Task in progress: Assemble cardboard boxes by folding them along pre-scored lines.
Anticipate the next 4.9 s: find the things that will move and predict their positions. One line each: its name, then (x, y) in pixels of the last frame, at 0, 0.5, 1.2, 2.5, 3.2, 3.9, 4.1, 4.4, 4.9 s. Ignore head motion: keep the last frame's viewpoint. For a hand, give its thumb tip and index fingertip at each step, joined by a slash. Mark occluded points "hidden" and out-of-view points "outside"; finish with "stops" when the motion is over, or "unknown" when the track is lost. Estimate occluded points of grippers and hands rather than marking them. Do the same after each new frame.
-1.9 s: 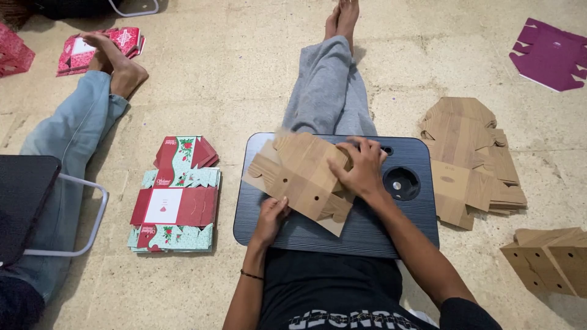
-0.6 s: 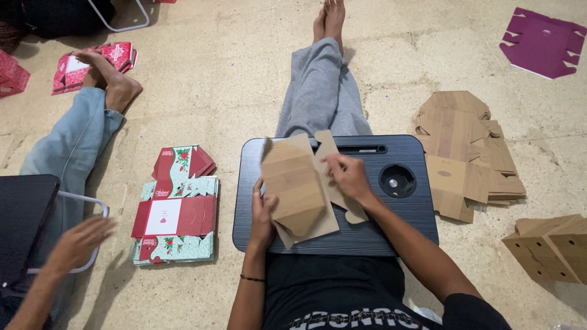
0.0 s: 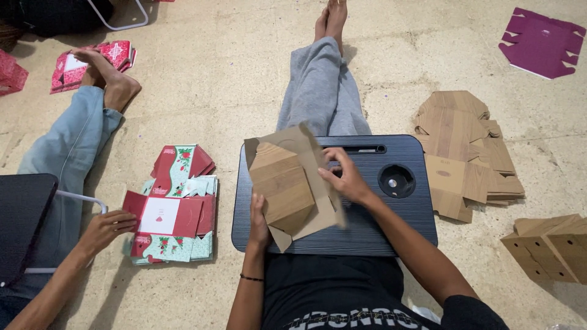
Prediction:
wood-grain brown cardboard box blank: (292, 187) (287, 190) (297, 161) (287, 164) (289, 159) (271, 164) (278, 165) (289, 178) (290, 212)
left hand: (262, 187)/(258, 182) (247, 196)/(260, 182) (278, 193)/(293, 196) (269, 193)/(283, 205) (266, 191)/(278, 201) (248, 194)/(257, 197) (276, 197)/(283, 194) (331, 241)/(325, 237) (328, 213)/(329, 205)
right hand: (318, 169)/(327, 165) (316, 173)/(320, 180) (305, 180)/(308, 191) (302, 185)/(292, 208) (310, 178)/(301, 199) (337, 164)/(320, 145) (322, 164)/(333, 139) (333, 161)/(334, 144) (320, 183)/(323, 161)

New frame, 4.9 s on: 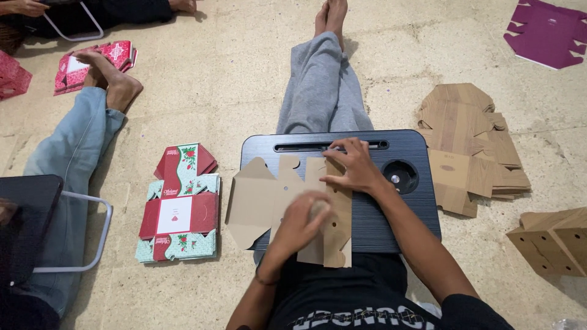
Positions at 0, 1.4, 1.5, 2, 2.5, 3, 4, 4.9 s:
wood-grain brown cardboard box blank: (292, 209) (305, 211) (295, 209) (286, 201) (306, 190) stops
left hand: (330, 210)/(331, 202) (213, 199)/(212, 194) (202, 202)/(201, 196) (192, 213)/(186, 210) (230, 199)/(214, 188) (352, 164)/(350, 157) (354, 165)/(354, 153) (344, 155)/(344, 156)
right hand: (321, 180)/(324, 157) (350, 162)/(347, 137) (349, 165)/(347, 137) (357, 153)/(348, 146) (351, 167)/(352, 144) (354, 167)/(359, 154) (358, 161)/(359, 155) (358, 147)/(364, 156)

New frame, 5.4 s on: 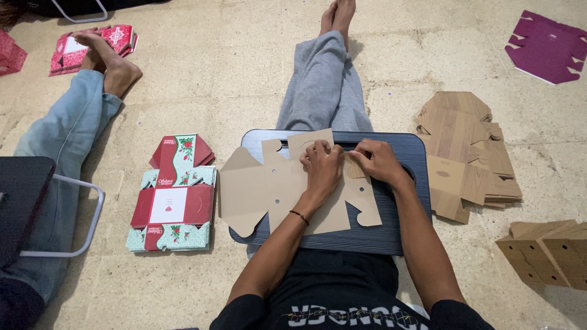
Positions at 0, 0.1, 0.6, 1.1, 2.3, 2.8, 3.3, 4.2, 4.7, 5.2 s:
wood-grain brown cardboard box blank: (301, 185) (301, 185) (301, 184) (301, 185) (305, 186) (312, 196) (313, 201) (314, 194) stops
left hand: (340, 155)/(338, 156) (344, 155)/(341, 157) (345, 156)/(344, 155) (340, 153)/(339, 155) (327, 135)/(312, 125) (330, 164)/(328, 154) (340, 177)/(323, 167) (331, 167)/(332, 162) (329, 163)/(323, 164) (319, 159)/(312, 162)
right hand: (350, 151)/(355, 159) (350, 150)/(354, 158) (351, 150)/(350, 156) (355, 148)/(357, 157) (351, 152)/(347, 152) (349, 155)/(350, 155) (344, 165)/(353, 169) (338, 164)/(348, 170) (340, 164)/(352, 170) (343, 164)/(357, 170)

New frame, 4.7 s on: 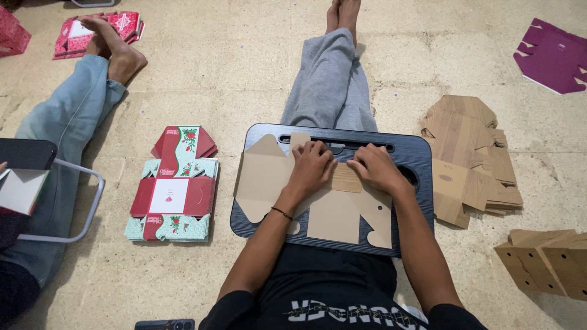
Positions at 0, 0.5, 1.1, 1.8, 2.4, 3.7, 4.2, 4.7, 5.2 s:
wood-grain brown cardboard box blank: (316, 192) (317, 191) (318, 190) (321, 194) (325, 189) (327, 186) (329, 187) (332, 183) (334, 183)
left hand: (336, 161)/(330, 162) (327, 157)/(319, 160) (321, 156)/(315, 158) (336, 164)/(332, 163) (309, 160)/(306, 163) (311, 154)/(308, 157) (308, 153)/(306, 155) (307, 150)/(303, 153) (310, 153)/(309, 153)
right hand: (348, 162)/(359, 170) (350, 163)/(364, 169) (352, 159)/(363, 166) (342, 162)/(350, 170) (345, 154)/(351, 163) (315, 153)/(321, 162) (315, 152)/(324, 161) (313, 149)/(320, 156) (316, 149)/(320, 156)

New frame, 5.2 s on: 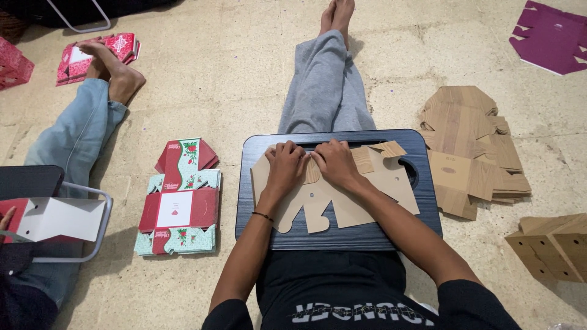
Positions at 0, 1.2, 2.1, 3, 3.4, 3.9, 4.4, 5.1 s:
wood-grain brown cardboard box blank: (332, 185) (335, 183) (338, 186) (348, 177) (349, 177) (351, 179) (354, 179) (349, 175)
left hand: (306, 157)/(305, 157) (275, 138)/(275, 149) (292, 156)/(294, 154) (290, 162)/(282, 168) (287, 162)/(279, 170) (284, 163)/(278, 168) (291, 159)/(287, 162) (289, 156)/(287, 157)
right hand: (311, 153)/(316, 159) (314, 148)/(325, 156) (295, 155)/(297, 157) (296, 157)/(305, 161) (297, 154)/(305, 159) (304, 155)/(312, 156) (301, 154)/(309, 158) (303, 221)/(291, 205)

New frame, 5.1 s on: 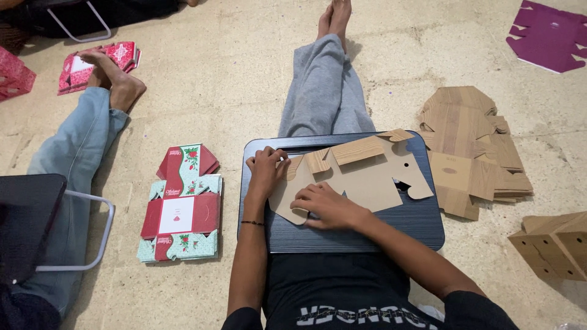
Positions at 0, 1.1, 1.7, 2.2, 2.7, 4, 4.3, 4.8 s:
left hand: (289, 160)/(287, 161) (299, 191)/(291, 172) (293, 204)/(292, 178) (292, 205)/(293, 179) (296, 207)/(293, 180) (324, 192)/(319, 171) (329, 194)/(319, 171) (321, 193)/(319, 173)
right hand: (305, 224)/(292, 208) (297, 200)/(301, 198) (308, 212)/(312, 205) (310, 214)/(309, 205) (326, 236)/(322, 204) (327, 201)/(329, 199) (329, 204)/(333, 199) (337, 206)/(341, 198)

